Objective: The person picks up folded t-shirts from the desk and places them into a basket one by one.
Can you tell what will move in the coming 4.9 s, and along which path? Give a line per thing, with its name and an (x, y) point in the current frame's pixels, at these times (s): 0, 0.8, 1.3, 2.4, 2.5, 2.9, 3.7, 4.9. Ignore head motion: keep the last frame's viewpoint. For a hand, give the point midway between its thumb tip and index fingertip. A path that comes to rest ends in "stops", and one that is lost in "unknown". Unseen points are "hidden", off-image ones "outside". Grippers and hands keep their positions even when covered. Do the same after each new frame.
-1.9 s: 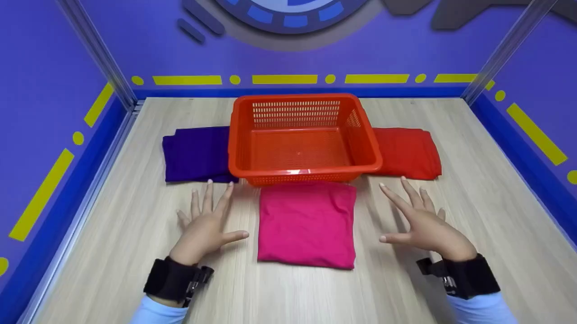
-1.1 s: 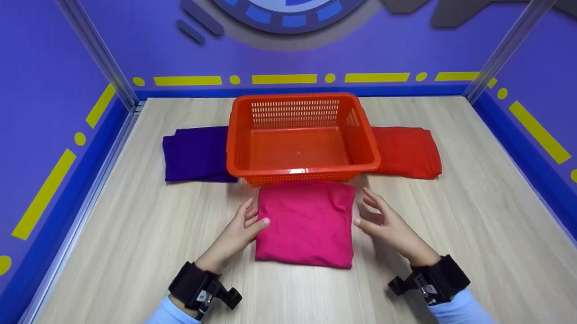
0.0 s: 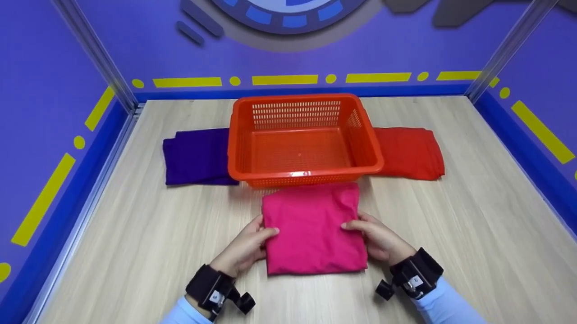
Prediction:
pink folded t-shirt: (314, 230) (317, 234) (320, 235) (323, 169) (322, 165) (315, 148) (308, 131) (306, 142)
left hand: (281, 224) (286, 230) (287, 232) (285, 170) (284, 165) (279, 153) (275, 137) (274, 144)
right hand: (342, 222) (344, 224) (351, 228) (363, 171) (361, 167) (354, 150) (343, 130) (336, 136)

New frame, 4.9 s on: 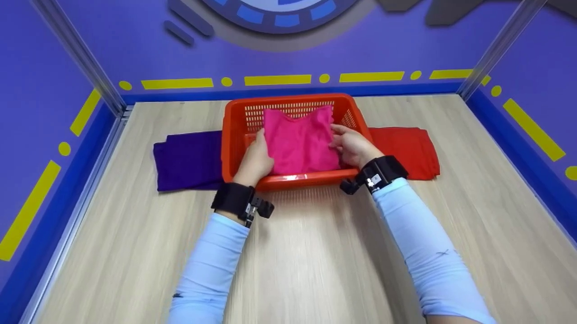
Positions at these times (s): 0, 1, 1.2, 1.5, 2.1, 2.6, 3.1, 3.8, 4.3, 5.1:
purple folded t-shirt: (191, 161) (191, 161) (191, 161) (191, 161) (191, 161) (191, 161) (191, 161) (193, 158) (190, 170) (188, 208)
left hand: (269, 146) (269, 149) (274, 150) (273, 150) (273, 140) (246, 134) (203, 137) (228, 159) (229, 170) (224, 202)
right hand: (332, 138) (322, 140) (324, 141) (329, 142) (331, 137) (351, 121) (364, 129) stops

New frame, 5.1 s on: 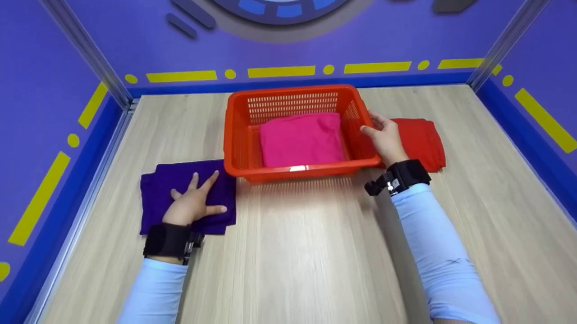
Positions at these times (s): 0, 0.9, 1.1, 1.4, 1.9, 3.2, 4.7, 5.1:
purple folded t-shirt: (189, 197) (201, 228) (211, 231) (228, 231) (261, 228) (308, 220) stops
left hand: (226, 193) (241, 222) (251, 225) (269, 227) (303, 225) (351, 220) (285, 220) (272, 218)
right hand: (368, 121) (368, 121) (368, 122) (367, 122) (368, 122) (367, 122) (370, 142) (362, 196)

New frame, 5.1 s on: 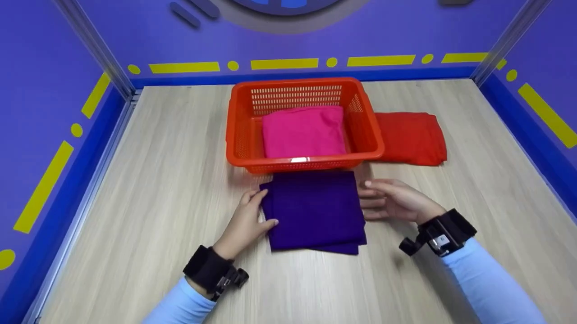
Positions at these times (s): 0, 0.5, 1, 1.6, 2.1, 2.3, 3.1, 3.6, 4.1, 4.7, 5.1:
purple folded t-shirt: (315, 212) (317, 212) (320, 212) (320, 216) (322, 180) (314, 156) (308, 110) (308, 124) (307, 130) stops
left hand: (275, 209) (286, 206) (299, 203) (295, 208) (290, 177) (282, 154) (283, 119) (280, 130) (274, 132) (275, 130) (276, 134)
right hand: (365, 188) (347, 206) (344, 207) (348, 210) (353, 175) (345, 150) (335, 106) (334, 124) (336, 128) (339, 128) (339, 135)

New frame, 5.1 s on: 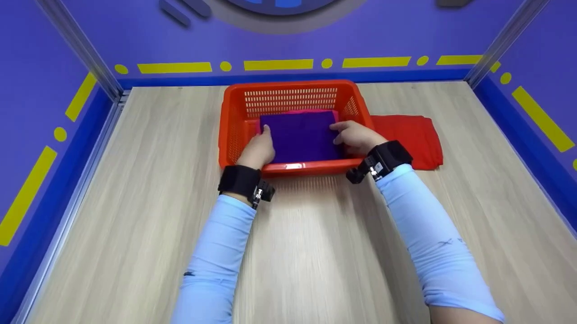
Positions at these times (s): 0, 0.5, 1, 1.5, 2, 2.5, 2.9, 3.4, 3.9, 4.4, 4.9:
red folded t-shirt: (408, 140) (408, 140) (408, 140) (408, 140) (408, 140) (402, 141) (402, 140) (402, 148) (413, 160) (417, 173) (418, 189)
left hand: (271, 138) (270, 137) (253, 126) (233, 128) (227, 134) stops
right hand: (335, 138) (335, 137) (347, 130) (386, 115) (388, 126) (372, 141) (373, 143) (379, 147) (385, 158) (389, 171) (392, 189)

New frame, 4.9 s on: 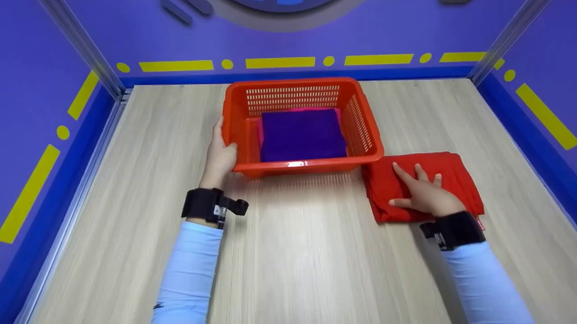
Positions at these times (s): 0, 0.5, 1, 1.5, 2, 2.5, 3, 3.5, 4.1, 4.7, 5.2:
red folded t-shirt: (422, 186) (418, 202) (401, 210) (371, 214) (340, 216) (318, 215) (306, 215) stops
left hand: (231, 133) (231, 132) (230, 132) (230, 132) (231, 132) (231, 132) (231, 132) (232, 131) (232, 135) (240, 176) (252, 209)
right hand: (394, 187) (390, 204) (373, 210) (346, 214) (313, 216) (289, 217) (277, 217) (276, 218) (278, 217) (331, 197) (361, 198)

